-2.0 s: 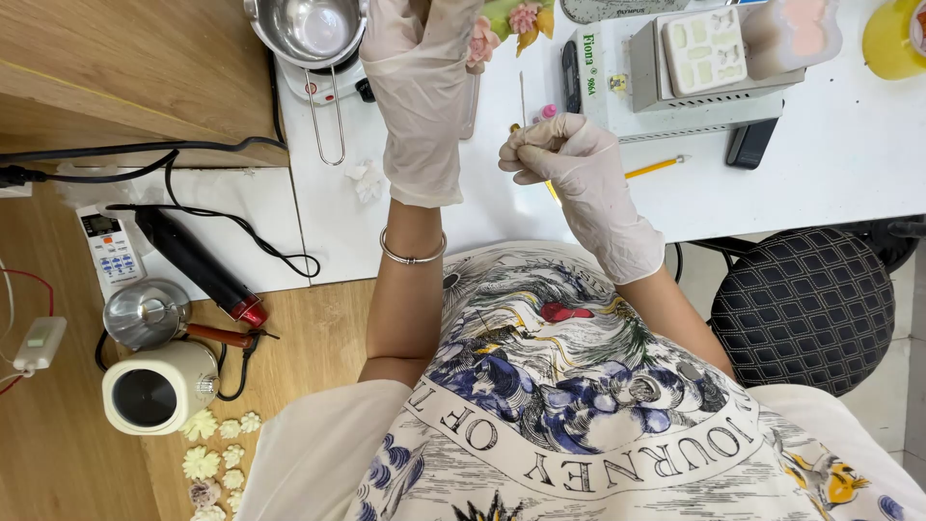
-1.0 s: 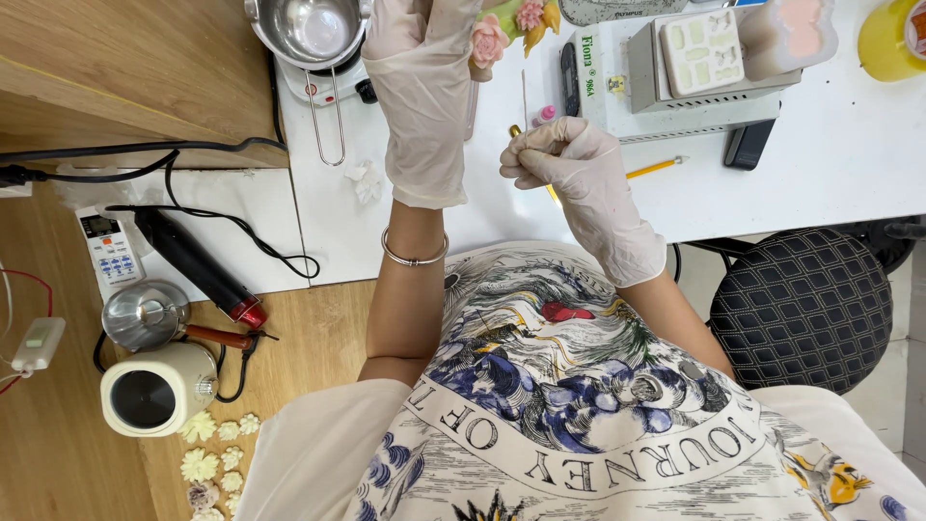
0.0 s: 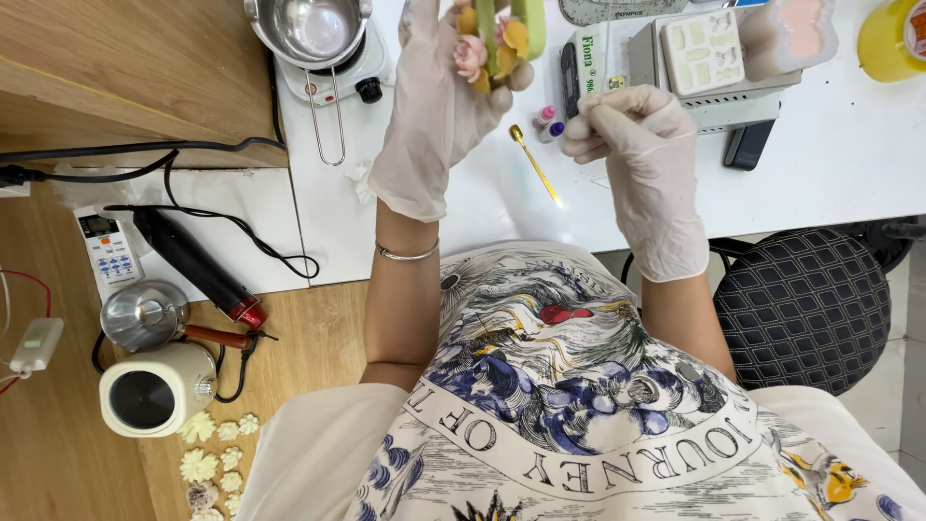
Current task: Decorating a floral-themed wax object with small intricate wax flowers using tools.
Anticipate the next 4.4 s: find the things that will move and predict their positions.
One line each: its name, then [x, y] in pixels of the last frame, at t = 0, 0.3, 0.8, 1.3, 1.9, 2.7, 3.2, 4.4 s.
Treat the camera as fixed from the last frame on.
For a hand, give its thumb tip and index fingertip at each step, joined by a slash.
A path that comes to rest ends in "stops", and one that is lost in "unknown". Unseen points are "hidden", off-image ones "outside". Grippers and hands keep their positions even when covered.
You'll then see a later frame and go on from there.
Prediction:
green wax wreath with pink flowers: [501, 35] [512, 40] [521, 28] [554, 55] [548, 26] [562, 36] [558, 37] [567, 38]
candle wick with metal tab: [590, 90] [622, 79] [665, 77] [684, 76] [613, 114] [585, 100] [579, 101] [587, 94]
left hand: outside/[490, 38] [480, 5]/[475, 59] [540, 64]/[489, 28] [563, 80]/outside [563, 51]/[539, 18] [519, 72]/[508, 19] [513, 52]/[517, 9] [536, 39]/[550, 11]
right hand: [599, 105]/[593, 108] [632, 114]/[621, 115] [680, 105]/[669, 102] [719, 93]/[710, 95] [616, 139]/[621, 143] [590, 120]/[583, 126] [584, 125]/[580, 135] [597, 132]/[604, 138]

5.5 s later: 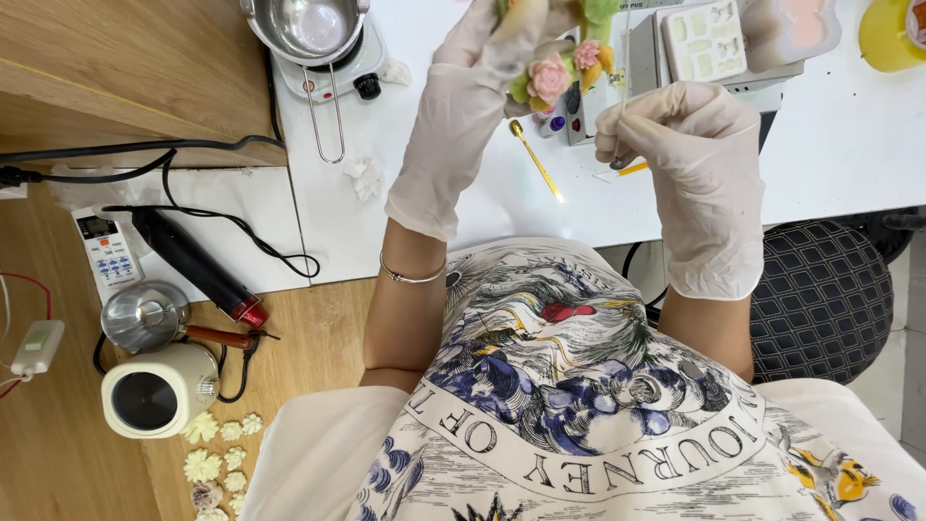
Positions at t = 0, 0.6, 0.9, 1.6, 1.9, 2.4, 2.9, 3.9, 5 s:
green wax wreath with pink flowers: [561, 43] [558, 41] [557, 42] [557, 47] [555, 42] [551, 42] [550, 41] [530, 52] [515, 128]
candle wick with metal tab: [625, 90] [581, 91] [573, 89] [565, 90] [561, 91] [553, 96] [550, 97] [547, 164] hidden
left hand: [527, 34]/outside [516, 13]/outside [517, 11]/outside [527, 28]/outside [548, 39]/[545, 12] [544, 45]/outside [544, 44]/[538, 9] [533, 53]/[522, 22] [513, 105]/[518, 96]
right hand: [621, 119]/[624, 123] [584, 113]/[587, 125] [582, 107]/[582, 118] [569, 110]/[573, 117] [564, 114]/[571, 120] [554, 116]/[560, 122] [552, 115]/[556, 124] [559, 170]/[557, 175] outside

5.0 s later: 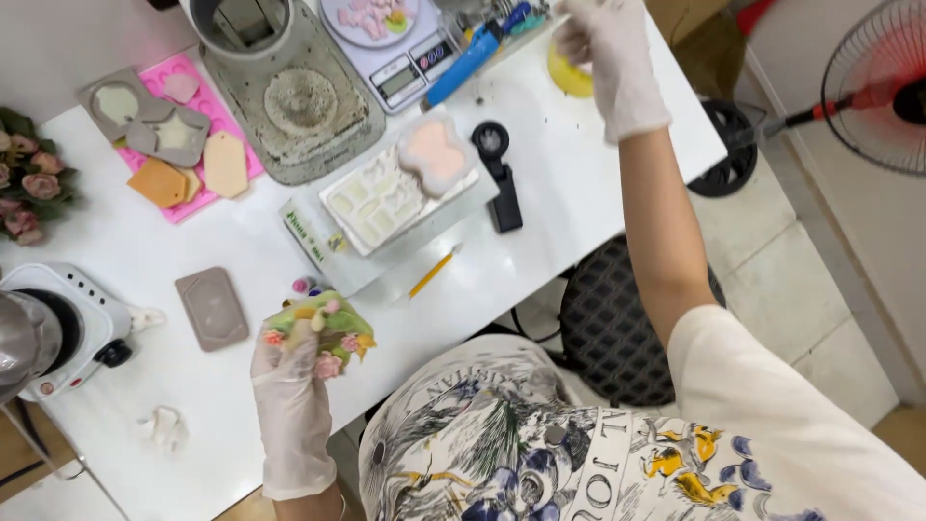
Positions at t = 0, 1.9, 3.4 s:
green wax wreath with pink flowers: [320, 333] [320, 352] [316, 347]
left hand: [304, 322]/[308, 306] [335, 365]/[295, 337] [352, 350]/[283, 333]
right hand: [563, 7]/[559, 24] [399, 272]/[383, 266] unknown

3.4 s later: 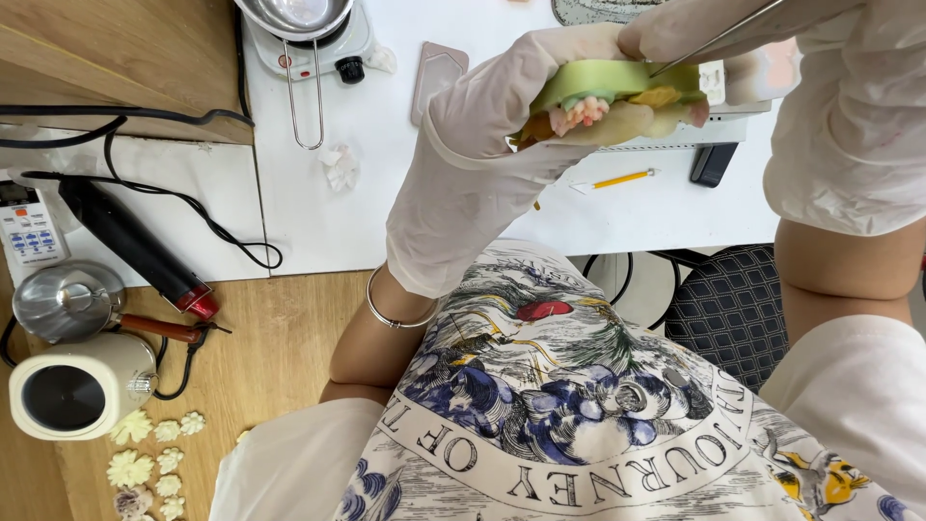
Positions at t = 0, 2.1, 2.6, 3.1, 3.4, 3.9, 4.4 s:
green wax wreath with pink flowers: [613, 100] [617, 111] [621, 112] [616, 107] [612, 103] [593, 89] [589, 88]
awl with wooden handle: hidden hidden [758, 44] [742, 39] [740, 37] [703, 22] [699, 27]
left hand: [637, 135]/[608, 52] [625, 134]/[609, 75] [626, 131]/[611, 70] [628, 130]/[608, 74] [627, 130]/[599, 67] [612, 113]/[584, 53] [598, 107]/[580, 64]

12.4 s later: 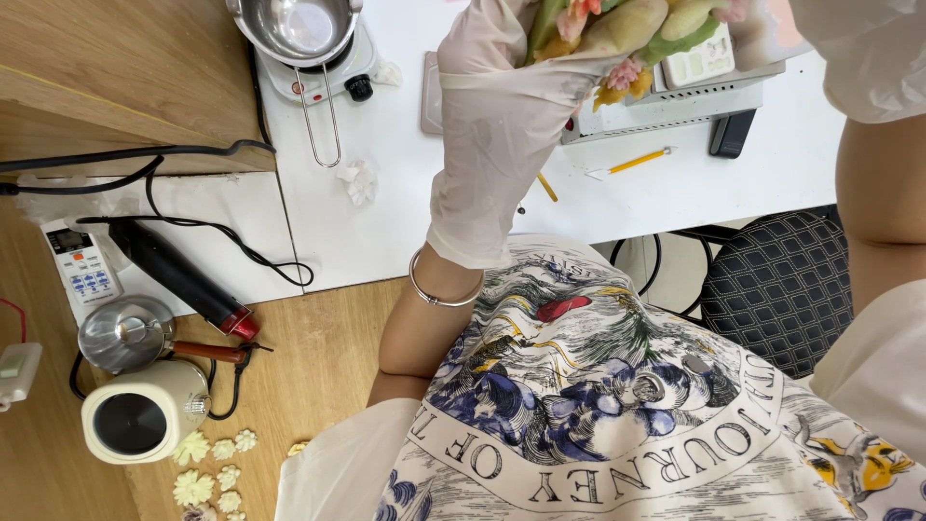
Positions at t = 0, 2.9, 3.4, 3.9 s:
green wax wreath with pink flowers: [622, 35] [597, 107] [511, 47] [488, 50]
left hand: [612, 48]/[596, 9] [589, 125]/[579, 63] [512, 53]/[495, 30] [451, 46]/[460, 1]

